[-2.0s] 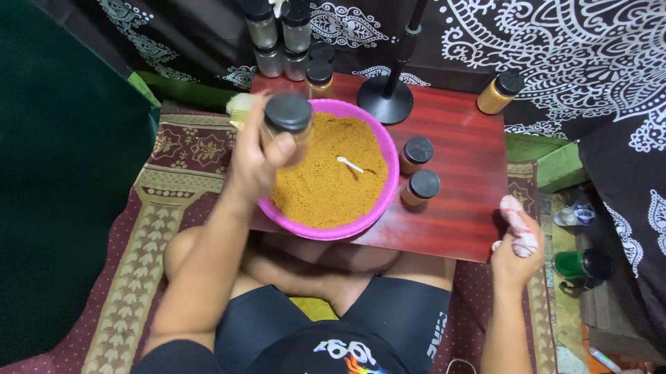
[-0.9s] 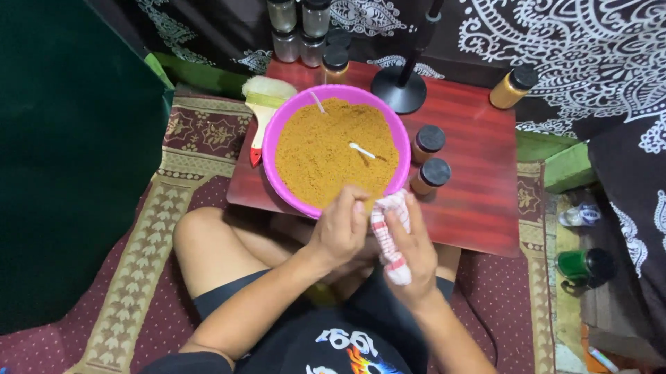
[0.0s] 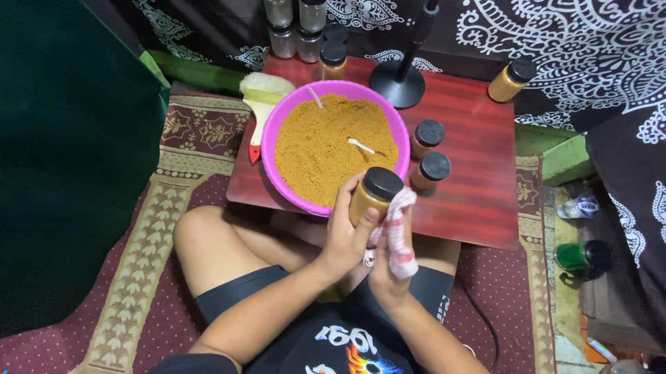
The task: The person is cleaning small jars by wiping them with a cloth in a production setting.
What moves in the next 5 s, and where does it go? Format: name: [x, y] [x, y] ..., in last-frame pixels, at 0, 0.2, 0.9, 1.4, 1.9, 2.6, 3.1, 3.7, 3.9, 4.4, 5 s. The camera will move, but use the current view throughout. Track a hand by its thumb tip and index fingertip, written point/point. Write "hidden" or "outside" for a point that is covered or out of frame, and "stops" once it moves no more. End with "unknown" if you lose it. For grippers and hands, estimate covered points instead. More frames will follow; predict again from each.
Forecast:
black-lidded jar of yellow powder: [375, 197] [380, 207] [376, 210] [360, 200] [372, 228] [362, 228] [358, 228] [355, 228] [346, 216] [363, 229] [350, 219]
red and white checked cloth: [399, 233] [419, 218] [414, 226] [371, 259] [409, 237] [385, 250] [384, 255] [381, 249] [359, 268] [394, 245] [368, 265]
left hand: [382, 212]/[367, 171] [386, 222]/[374, 184] [381, 220]/[375, 186] [355, 199]/[358, 169] [381, 230]/[380, 208] [342, 215]/[364, 204] [377, 241]/[359, 191] [338, 218]/[361, 203] [346, 216]/[353, 196] [334, 212]/[367, 204] [319, 205]/[349, 183]
right hand: [379, 226]/[397, 207] [394, 209]/[412, 186] [392, 230]/[409, 191] [370, 279]/[371, 233] [409, 223]/[403, 199] [378, 238]/[368, 209] [376, 238]/[364, 217] [383, 243]/[377, 207] [351, 284]/[362, 239] [386, 236]/[395, 200] [348, 282]/[371, 236]

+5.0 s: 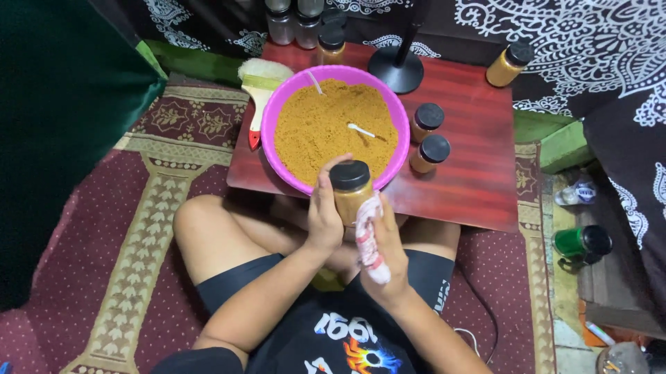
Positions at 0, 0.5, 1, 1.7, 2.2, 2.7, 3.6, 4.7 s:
black-lidded jar of yellow powder: [352, 192] [371, 202] [371, 212] [347, 178] [355, 183] [355, 191] [359, 195] [374, 201]
red and white checked cloth: [370, 237] [408, 208] [409, 214] [385, 211] [400, 207] [390, 213] [414, 209] [429, 233]
left hand: [321, 179]/[350, 157] [372, 199]/[369, 162] [373, 215]/[375, 180] [347, 177]/[332, 138] [365, 198]/[346, 142] [355, 205]/[354, 164] [368, 200]/[363, 171] [363, 179]/[384, 183]
right hand: [351, 254]/[373, 209] [359, 227]/[396, 175] [359, 242]/[388, 185] [364, 215]/[369, 185] [369, 205]/[380, 173] [372, 199]/[369, 181] [385, 200]/[383, 193] [401, 203]/[402, 209]

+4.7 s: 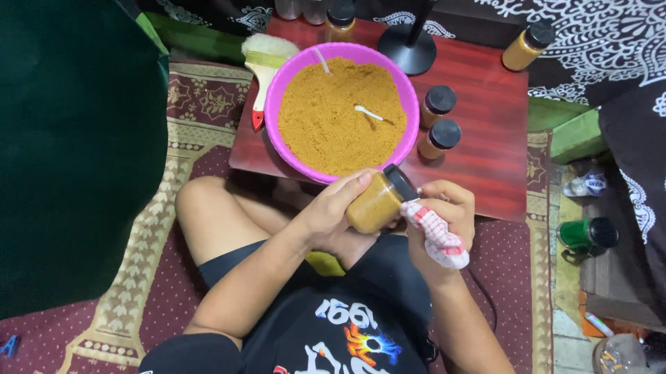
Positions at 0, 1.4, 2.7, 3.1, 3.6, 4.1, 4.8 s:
black-lidded jar of yellow powder: [380, 199] [379, 210] [382, 214] [382, 219] [377, 215] [382, 213] [371, 187]
red and white checked cloth: [435, 234] [430, 245] [429, 252] [424, 260] [428, 247] [427, 247] [427, 200]
left hand: [369, 177]/[391, 181] [366, 188]/[386, 184] [365, 190]/[388, 200] [365, 188]/[397, 221] [384, 235]/[387, 196] [363, 195]/[394, 187] [387, 199]/[365, 159]
right hand: [408, 202]/[408, 208] [401, 220]/[411, 217] [400, 232]/[410, 222] [397, 237]/[414, 229] [401, 233]/[403, 217] [399, 226]/[405, 220] [406, 188]/[429, 177]

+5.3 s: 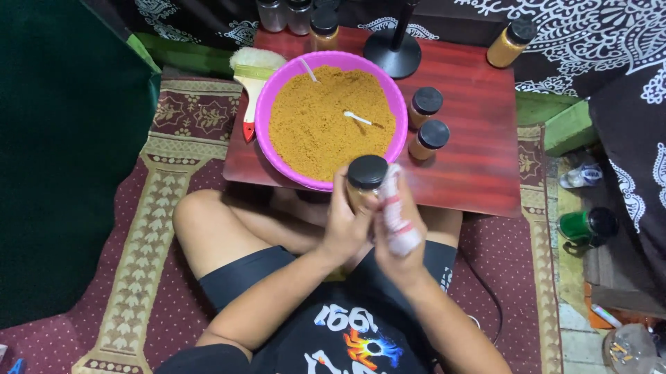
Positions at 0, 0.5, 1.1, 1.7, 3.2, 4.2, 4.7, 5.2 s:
black-lidded jar of yellow powder: [366, 184] [360, 178] [365, 182] [363, 180] [352, 184] [350, 176] [348, 185] [355, 181]
red and white checked cloth: [395, 211] [373, 221] [382, 227] [399, 202] [387, 207] [389, 205] [376, 221] [391, 199]
left hand: [381, 196]/[366, 165] [345, 190]/[353, 166] [361, 186]/[368, 163] [361, 179]/[362, 156] [335, 174]/[356, 149] [364, 184]/[341, 140] [337, 184]/[351, 151] [368, 188]/[345, 150]
right hand: [373, 210]/[392, 174] [364, 219]/[374, 193] [353, 238]/[388, 191] [386, 203]/[376, 209] [364, 216]/[381, 193] [369, 211]/[378, 192] [361, 207]/[364, 178] [377, 207]/[381, 190]

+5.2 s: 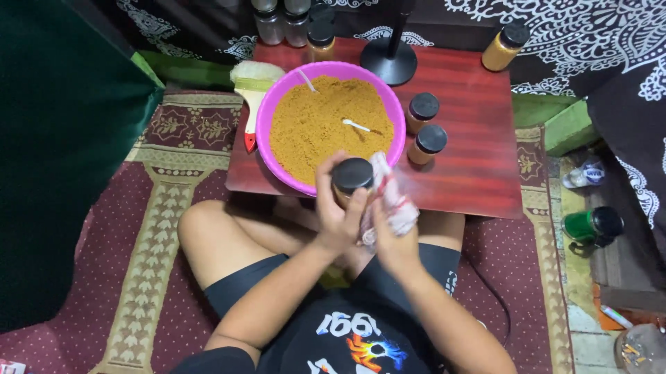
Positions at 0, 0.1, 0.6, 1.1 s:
black-lidded jar of yellow powder: [352, 184] [342, 176] [353, 198] [348, 188]
red and white checked cloth: [388, 201] [369, 226] [398, 205] [380, 222]
left hand: [364, 190]/[341, 154] [352, 178]/[330, 145] [384, 214]/[359, 170] [359, 193]/[348, 155]
right hand: [374, 209]/[378, 192] [357, 237]/[366, 192] [382, 209]/[388, 188] [368, 227]/[375, 209]

